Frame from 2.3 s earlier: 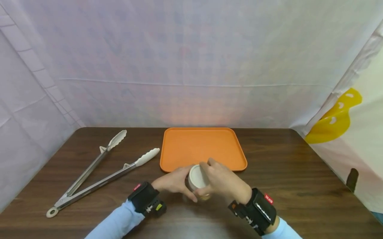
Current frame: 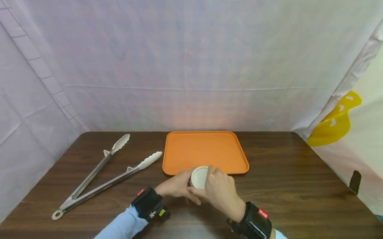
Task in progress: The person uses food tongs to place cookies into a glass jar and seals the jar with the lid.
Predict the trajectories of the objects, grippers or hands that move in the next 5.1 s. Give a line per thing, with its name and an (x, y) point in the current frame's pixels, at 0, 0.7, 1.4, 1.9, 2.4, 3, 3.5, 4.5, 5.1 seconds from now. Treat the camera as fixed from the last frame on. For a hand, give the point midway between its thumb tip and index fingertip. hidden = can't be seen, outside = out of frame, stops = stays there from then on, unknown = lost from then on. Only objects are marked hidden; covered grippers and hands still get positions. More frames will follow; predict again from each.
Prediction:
glass jar of cookies: (202, 189) (202, 191) (202, 190) (202, 191) (202, 191) (202, 191) (205, 191) (255, 179) hidden
white round jar lid: (202, 179) (203, 180) (203, 179) (203, 180) (203, 179) (203, 180) (205, 179) (257, 168) hidden
left hand: (202, 186) (202, 186) (201, 186) (202, 186) (202, 187) (202, 186) (203, 185) (252, 174) unknown
right hand: (198, 181) (198, 180) (197, 180) (198, 180) (198, 179) (197, 179) (204, 183) (253, 171) unknown

